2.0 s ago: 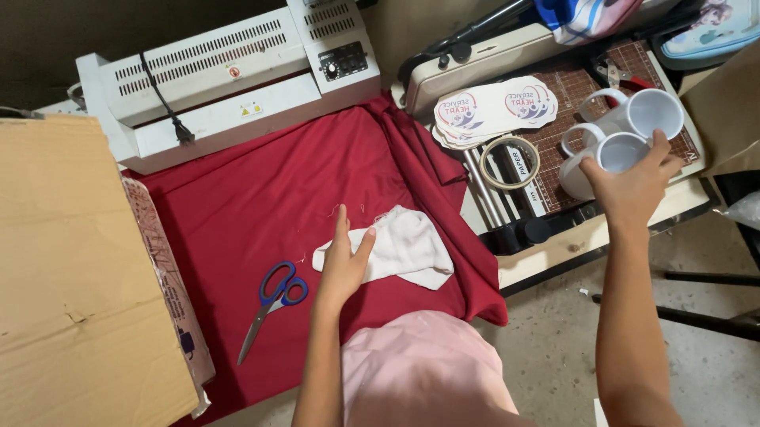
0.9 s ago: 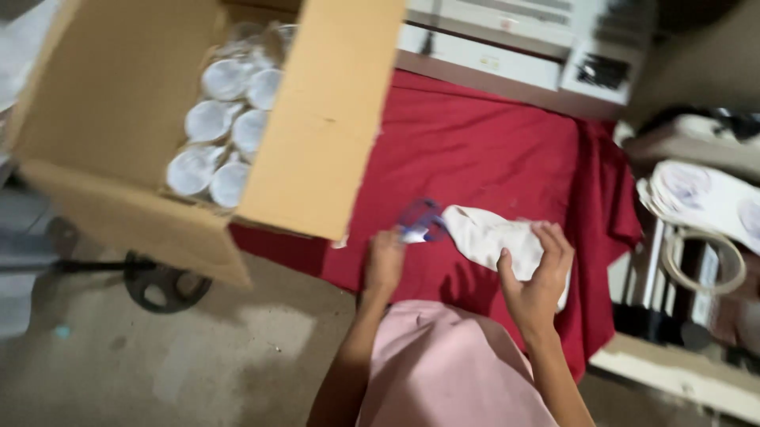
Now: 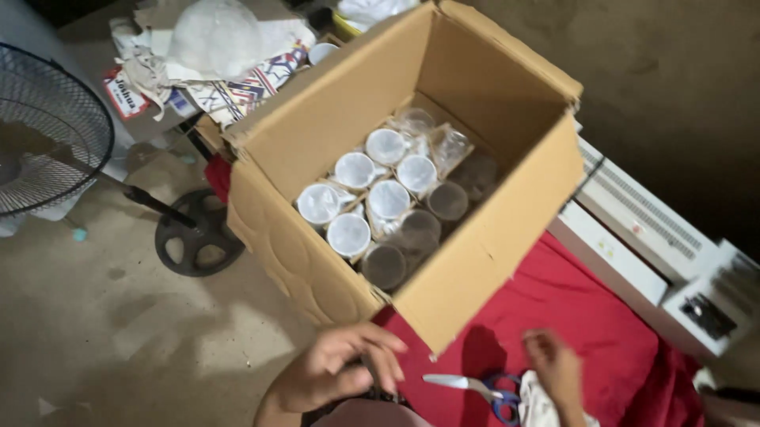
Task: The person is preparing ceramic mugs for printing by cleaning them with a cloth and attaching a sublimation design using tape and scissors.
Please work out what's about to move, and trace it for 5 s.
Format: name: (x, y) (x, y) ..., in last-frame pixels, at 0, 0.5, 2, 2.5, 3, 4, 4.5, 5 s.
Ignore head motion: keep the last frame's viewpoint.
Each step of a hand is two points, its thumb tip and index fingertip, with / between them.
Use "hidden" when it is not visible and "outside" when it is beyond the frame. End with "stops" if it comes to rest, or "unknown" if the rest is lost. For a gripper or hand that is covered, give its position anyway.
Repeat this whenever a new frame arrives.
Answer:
blue-handled scissors: (484, 389) (484, 389) (484, 389) (484, 389) (484, 389) (486, 369) (468, 390) (466, 389)
white ceramic mug: (448, 200) (448, 200) (445, 192) (462, 144) (562, 300) (513, 328) stops
clear plastic wrapper: hidden (448, 196) (449, 193) (460, 144) (562, 298) (525, 313) (521, 321) (522, 319)
left hand: (367, 378)/(400, 349) (378, 268)/(383, 261) (363, 256)/(370, 251) (389, 272)/(376, 217) (521, 328)/(507, 269) (514, 336)/(498, 291) (509, 363)/(506, 305) (516, 362)/(503, 294)
right hand: (531, 339)/(530, 336) (453, 172)/(447, 168) (433, 186)/(453, 186) (472, 133)/(474, 145) (614, 302)/(589, 290) (506, 373)/(520, 369) (470, 403)/(484, 391) (536, 345)/(536, 328)

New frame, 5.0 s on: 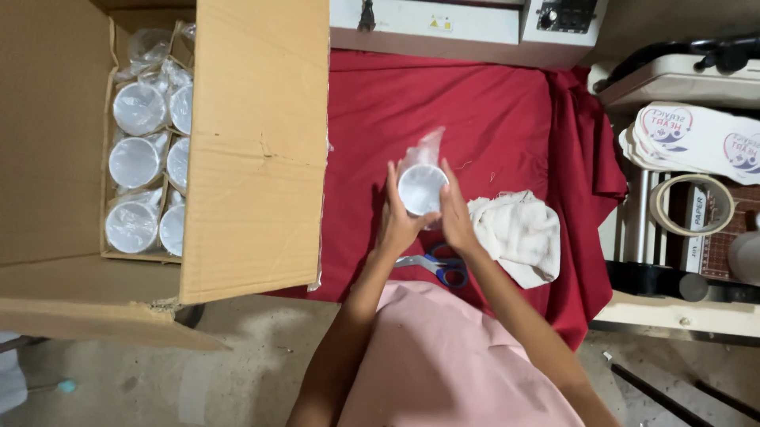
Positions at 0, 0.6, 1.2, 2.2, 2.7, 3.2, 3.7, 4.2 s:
white ceramic mug: (423, 191) (426, 189) (422, 189) (427, 193) (442, 192) (438, 197) (435, 201) (435, 212)
clear plastic wrapper: (423, 168) (420, 200) (423, 216) (402, 207) (351, 221) (338, 201) (442, 329) (101, 110)
left hand: (441, 216)/(387, 163) (432, 236)/(380, 182) (429, 216)/(390, 173) (403, 212)/(387, 185) (329, 225)/(326, 221) (342, 218)/(326, 206) (382, 267)/(384, 251) (57, 124)/(35, 80)
right hand: (448, 184)/(443, 163) (449, 224)/(452, 212) (428, 219)/(464, 166) (434, 196)/(453, 165) (428, 211)/(460, 165) (422, 223)/(453, 167) (422, 229)/(449, 171) (421, 235)/(444, 181)

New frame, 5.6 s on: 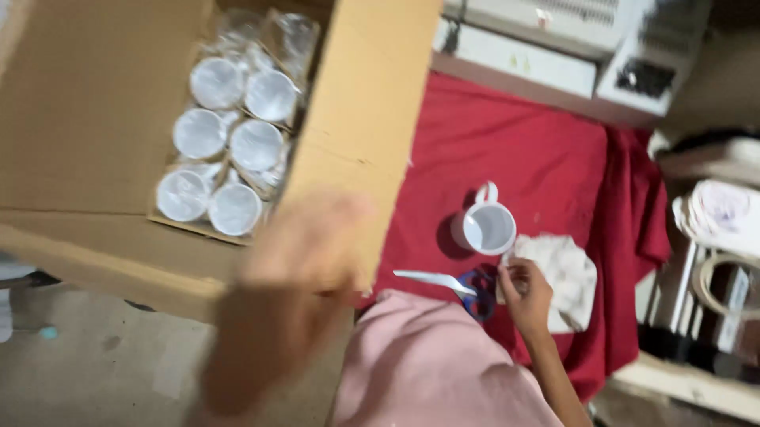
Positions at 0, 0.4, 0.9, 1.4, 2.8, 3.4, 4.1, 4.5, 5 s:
white cleaning cloth: (558, 280) (548, 291) (555, 274) (506, 264) (596, 301) (579, 267) (607, 271) (479, 271) (653, 298)
white ceramic mug: (486, 228) (486, 228) (460, 226) (468, 237) (482, 279) (513, 302) (557, 263) (559, 284) (555, 222)
left hand: (359, 263)/(369, 206) (469, 275)/(462, 212) (461, 231)/(453, 206) (458, 228)/(494, 228) (438, 240)/(492, 244) (487, 326)/(508, 249) (529, 341)/(505, 218) (546, 295)/(517, 247) (523, 251)/(524, 262)
right hand: (493, 274)/(515, 259) (490, 289)/(495, 278) (588, 275)/(580, 260) (494, 299)/(489, 269) (549, 279)/(573, 239) (524, 280)/(548, 246) (538, 287)/(598, 252) (558, 266)/(566, 240) (498, 272)/(529, 239)

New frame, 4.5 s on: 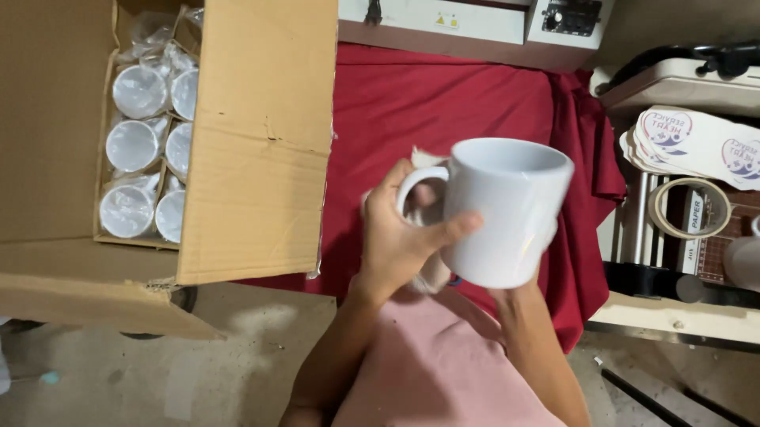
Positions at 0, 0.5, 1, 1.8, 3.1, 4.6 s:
white cleaning cloth: (430, 219) (594, 201) (571, 141) (480, 188) (566, 165) (550, 283)
white ceramic mug: (505, 211) (474, 146) (462, 185) (469, 139) (481, 193) (480, 212)
left hand: (473, 218)/(446, 181) (444, 180)/(457, 195) (413, 176)/(421, 204) (471, 223)/(428, 185) (393, 171)/(425, 194) (419, 194)/(452, 181)
right hand: (505, 196)/(512, 170) (452, 217)/(471, 176) (526, 158)/(528, 128) (452, 207)/(527, 167) (473, 198)/(515, 176) (448, 317)/(448, 308)

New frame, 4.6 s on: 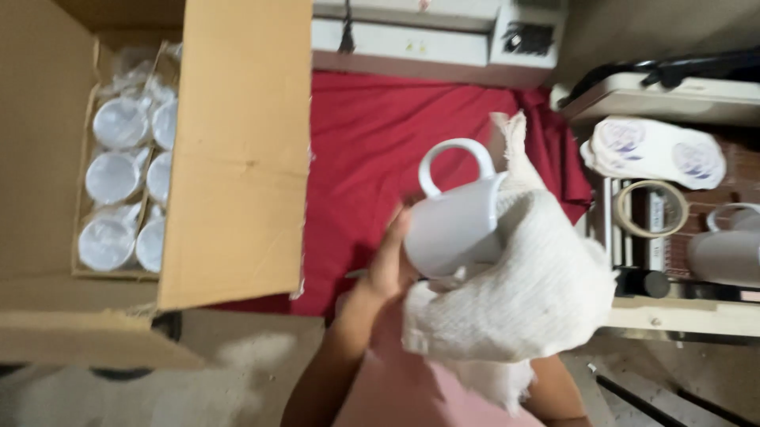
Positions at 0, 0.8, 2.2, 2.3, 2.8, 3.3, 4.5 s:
white cleaning cloth: (522, 285) (563, 271) (569, 271) (483, 290) (453, 293) (508, 285) (492, 238)
white ceramic mug: (457, 225) (414, 258) (398, 206) (401, 203) (449, 215) (451, 250) (440, 238)
left hand: (398, 213)/(430, 199) (375, 194)/(422, 203) (334, 165)/(390, 144) (343, 166)/(395, 142) (419, 222)/(440, 172) (450, 220)/(448, 187) (388, 193)/(445, 199)
right hand: (432, 326)/(431, 317) (479, 287)/(477, 261) (492, 280)/(468, 227) (505, 287)/(470, 233) (528, 309)/(460, 252) (417, 331)/(403, 290) (544, 240)/(478, 211)

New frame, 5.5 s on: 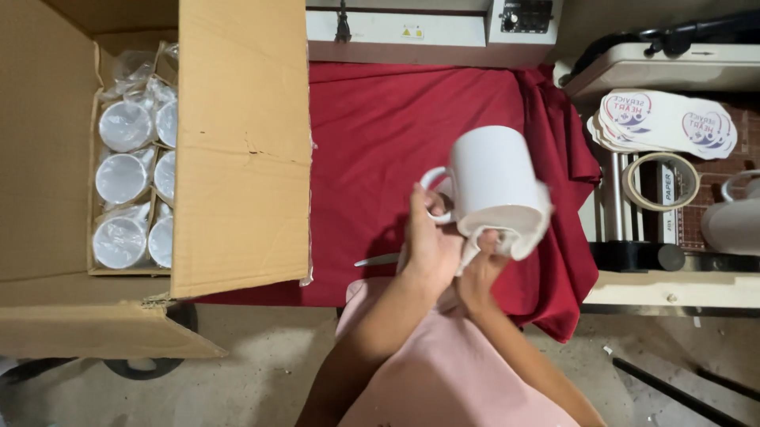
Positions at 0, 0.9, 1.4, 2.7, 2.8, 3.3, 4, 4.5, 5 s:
white cleaning cloth: (513, 235) (470, 278) (443, 281) (465, 241) (465, 251) (481, 224) (439, 274) (462, 266) (462, 266)
white ceramic mug: (495, 180) (500, 186) (427, 180) (443, 194) (439, 198) (452, 214) (429, 174) (437, 197) (447, 204)
left hand: (416, 188)/(432, 212) (428, 181)/(443, 196) (438, 183)/(441, 187) (378, 183)/(379, 219) (373, 176)/(376, 210) (385, 166)/(382, 196) (379, 160)/(381, 187) (393, 177)/(390, 194) (401, 180)/(402, 200)
right hand: (491, 233)/(492, 213) (520, 200)/(487, 185) (466, 237)/(444, 240) (490, 171)/(471, 149) (482, 181)/(447, 178) (508, 206)/(511, 170) (473, 232)/(456, 245) (498, 242)/(505, 224) (456, 215)/(469, 195)

